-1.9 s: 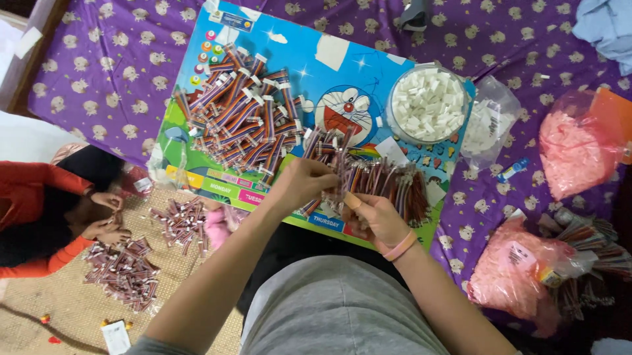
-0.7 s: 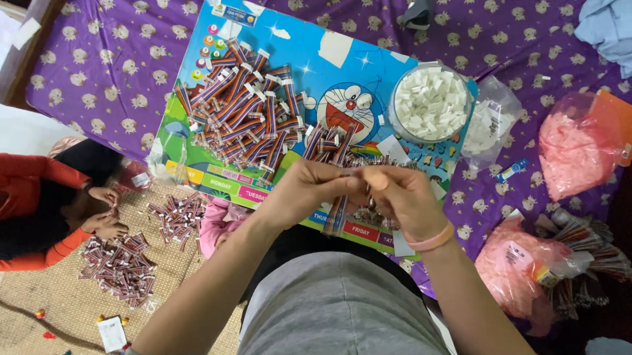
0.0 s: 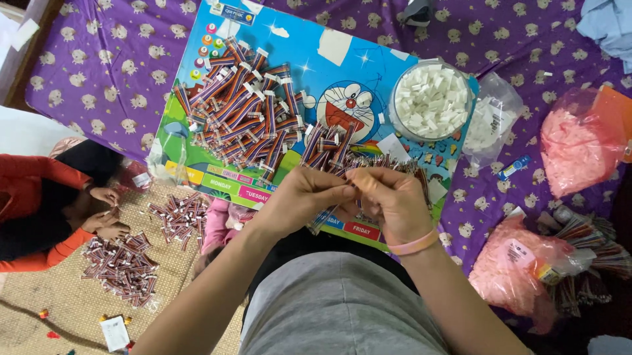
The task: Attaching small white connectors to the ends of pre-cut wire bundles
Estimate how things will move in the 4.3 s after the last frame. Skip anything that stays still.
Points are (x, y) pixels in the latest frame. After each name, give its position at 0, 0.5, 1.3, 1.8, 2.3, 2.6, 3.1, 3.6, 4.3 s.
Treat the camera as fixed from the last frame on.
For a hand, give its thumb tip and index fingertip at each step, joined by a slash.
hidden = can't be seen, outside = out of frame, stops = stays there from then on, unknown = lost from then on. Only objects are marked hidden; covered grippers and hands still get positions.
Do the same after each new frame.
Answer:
multicolored wire bundle: (328, 209) (336, 194) (339, 200) (337, 204) (335, 205) (335, 210) (336, 212) (318, 216) (318, 214)
handful of small white connectors: hidden (364, 195) (368, 207) (362, 210) (367, 207) (370, 210) (376, 216) (379, 219) hidden
small white connector: hidden hidden (358, 193) (356, 200) (352, 198) (352, 203) (358, 202) (356, 205) (353, 208)
left hand: (359, 193)/(359, 206) (348, 185)/(353, 188) (360, 200)/(368, 199) (350, 207)/(360, 202) (343, 209)/(349, 210) (346, 211)/(353, 212) (353, 214)/(360, 213) (342, 215)/(345, 219) (340, 216)/(341, 221)
right hand: (358, 174)/(352, 175) (366, 186)/(348, 172) (364, 186)/(346, 186) (358, 191)/(339, 185) (363, 197)/(351, 184) (355, 208)/(349, 192) (365, 201)/(356, 185) (369, 206)/(357, 195) (364, 210)/(353, 197)

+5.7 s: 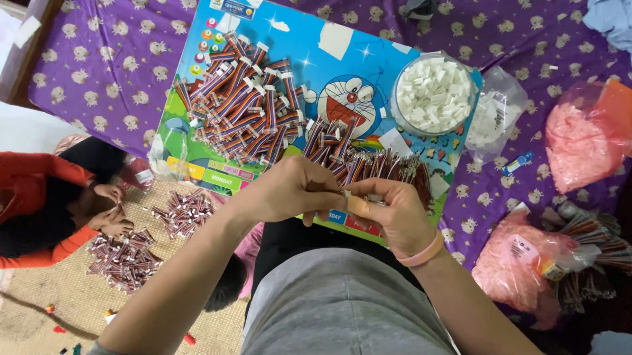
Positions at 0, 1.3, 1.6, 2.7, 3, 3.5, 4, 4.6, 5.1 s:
multicolored wire bundle: (324, 194) (335, 203) (337, 200) (297, 95) stops
multicolored wire bundle: hidden hidden (348, 141) (345, 141) (353, 154) (340, 166) (340, 166) (341, 159) (328, 183)
handful of small white connectors: (374, 198) (380, 207) (379, 204) (389, 201) hidden hidden hidden hidden hidden
small white connector: (347, 197) (348, 202) (350, 201) (297, 76) stops
left hand: (342, 204)/(346, 205) (342, 205)/(334, 216) (343, 203)/(337, 217) (343, 156)/(331, 155) (354, 163)/(345, 171) (361, 182)/(363, 185) (352, 183)/(360, 181) (359, 175)/(367, 182) (326, 165)/(342, 167)
right hand: (346, 203)/(346, 192) (349, 205)/(350, 198) (350, 202)/(350, 196) (383, 175)/(372, 169) (363, 172)/(355, 174) (354, 181)/(355, 188) (356, 188)/(356, 193) (361, 189)/(362, 197) (343, 204)/(343, 207)

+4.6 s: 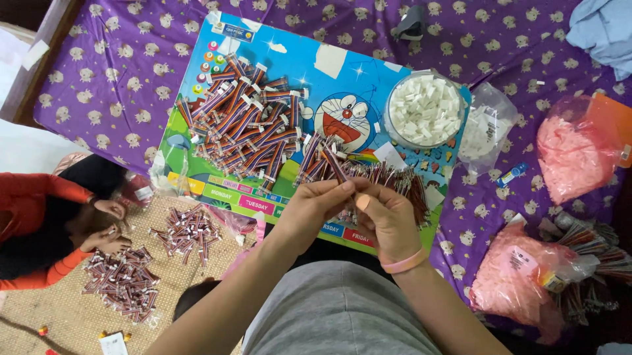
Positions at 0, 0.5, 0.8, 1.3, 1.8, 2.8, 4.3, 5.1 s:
multicolored wire bundle: (336, 169) (324, 191) (309, 219) (302, 247) (273, 222) (279, 221) (291, 248) (295, 245)
left hand: (353, 184)/(362, 190) (321, 174)/(337, 176) (323, 190)/(327, 208) (324, 223)/(315, 240) (294, 202)/(298, 211) (298, 218)/(308, 226) (312, 230)/(321, 233) (316, 245)/(321, 253)
right hand: (356, 197)/(357, 205) (339, 213)/(339, 215) (350, 204)/(343, 206) (302, 203)/(301, 211) (278, 187)/(276, 196) (333, 197)/(306, 213) (329, 226)/(321, 210) (342, 221)/(330, 209)

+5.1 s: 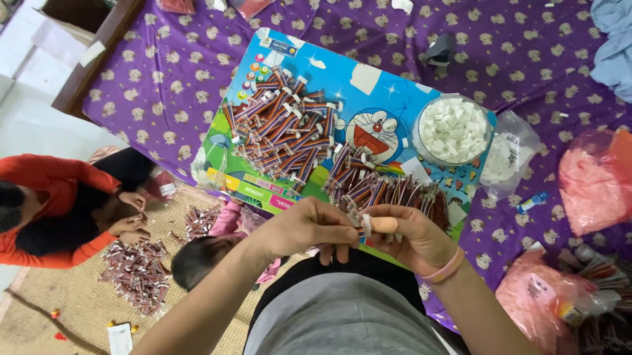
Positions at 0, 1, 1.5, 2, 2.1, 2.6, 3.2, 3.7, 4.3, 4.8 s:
multicolored wire bundle: (336, 237) (336, 235) (338, 225) (337, 220) (339, 214) (337, 213) (344, 212) (345, 217) (339, 215) (337, 217)
handful of small white connectors: hidden hidden hidden (393, 217) (390, 214) (385, 211) (389, 208) (387, 208) (380, 212) (376, 214)
small white connector: (366, 225) (376, 226) (371, 218) (364, 215) (361, 209) (359, 207) (360, 209) (360, 212) (352, 212) (349, 213)
left hand: (357, 237)/(359, 245) (368, 233)/(367, 242) (363, 230)/(364, 235) (356, 223)/(357, 230) (358, 220)/(354, 230) (353, 214)/(351, 221) (350, 204)/(344, 223) (353, 215)/(350, 228) (345, 212)/(336, 223) (343, 212)/(342, 230)
right hand: (376, 222)/(364, 210) (387, 225)/(376, 213) (381, 222)/(371, 210) (364, 219)/(363, 208) (358, 215)/(361, 204) (356, 216)/(357, 207) (362, 212)/(359, 204) (362, 216)/(359, 209) (351, 210)/(349, 206) (347, 210)/(345, 207)

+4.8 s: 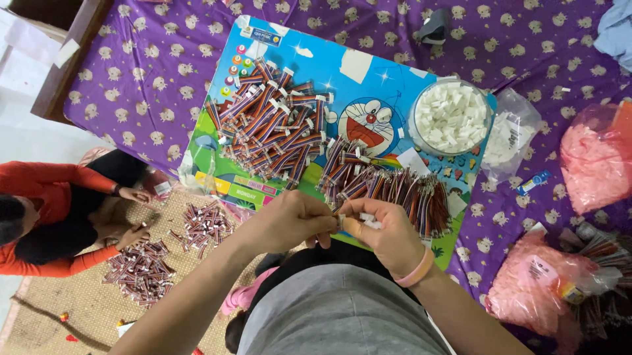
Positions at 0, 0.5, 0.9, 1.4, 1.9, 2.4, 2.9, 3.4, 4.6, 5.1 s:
multicolored wire bundle: (331, 221) (329, 220) (328, 216) (330, 218) (331, 215) (334, 216) (309, 170) (297, 159) stops
multicolored wire bundle: hidden hidden hidden hidden hidden hidden hidden (328, 204) (337, 195) (328, 233)
handful of small white connectors: (370, 220) (367, 219) (366, 215) (363, 215) (362, 215) (366, 215) (381, 220) (395, 225) hidden hidden
small white connector: (341, 221) (341, 218) (339, 217) (340, 218) (338, 215) (340, 213) (326, 164) hidden hidden hidden
left hand: (334, 222)/(334, 241) (332, 221)/(332, 233) (330, 217)/(333, 229) (331, 219)/(324, 226) (332, 217)/(321, 227) (331, 216)/(327, 222) (319, 182)/(320, 180) (327, 227)/(323, 219) (349, 213)/(349, 225) (352, 224)/(352, 233)
right hand: (339, 218)/(337, 214) (338, 216)/(336, 213) (341, 219)/(338, 213) (341, 219)/(337, 214) (335, 215)/(335, 210) (340, 215)/(339, 208) (367, 192)/(359, 191) (385, 202)/(374, 204) (335, 234)/(333, 229) (354, 203)/(346, 200)

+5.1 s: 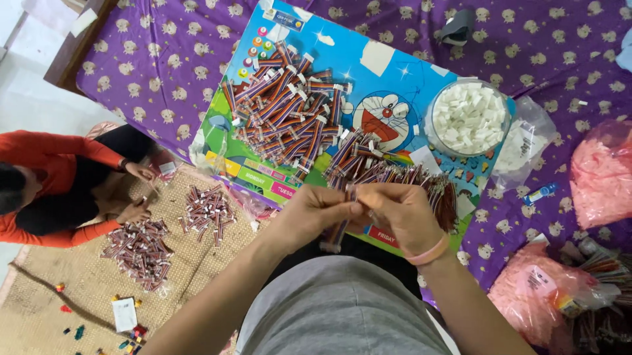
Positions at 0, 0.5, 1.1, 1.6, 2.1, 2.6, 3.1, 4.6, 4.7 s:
multicolored wire bundle: (340, 221) (336, 234) (335, 208) (340, 221) (336, 220) (339, 216) (339, 209) (351, 203) (352, 204)
small white connector: hidden hidden (355, 202) (361, 217) (363, 215) (361, 216) (359, 211) (364, 203) (364, 205)
left hand: (367, 213)/(366, 222) (372, 218)/(359, 235) (345, 207)/(351, 209) (359, 228)/(368, 227) (351, 221)/(351, 230) (352, 225)/(351, 231) (353, 216)/(348, 225) (346, 200)/(347, 211) (348, 202)/(347, 213)
right hand: (367, 194)/(359, 191) (347, 195)/(341, 195) (362, 204)/(355, 191) (362, 220)/(353, 205) (370, 216)/(360, 203) (370, 220)/(360, 207) (360, 217)/(360, 206) (372, 206)/(363, 195) (371, 206)/(363, 196)

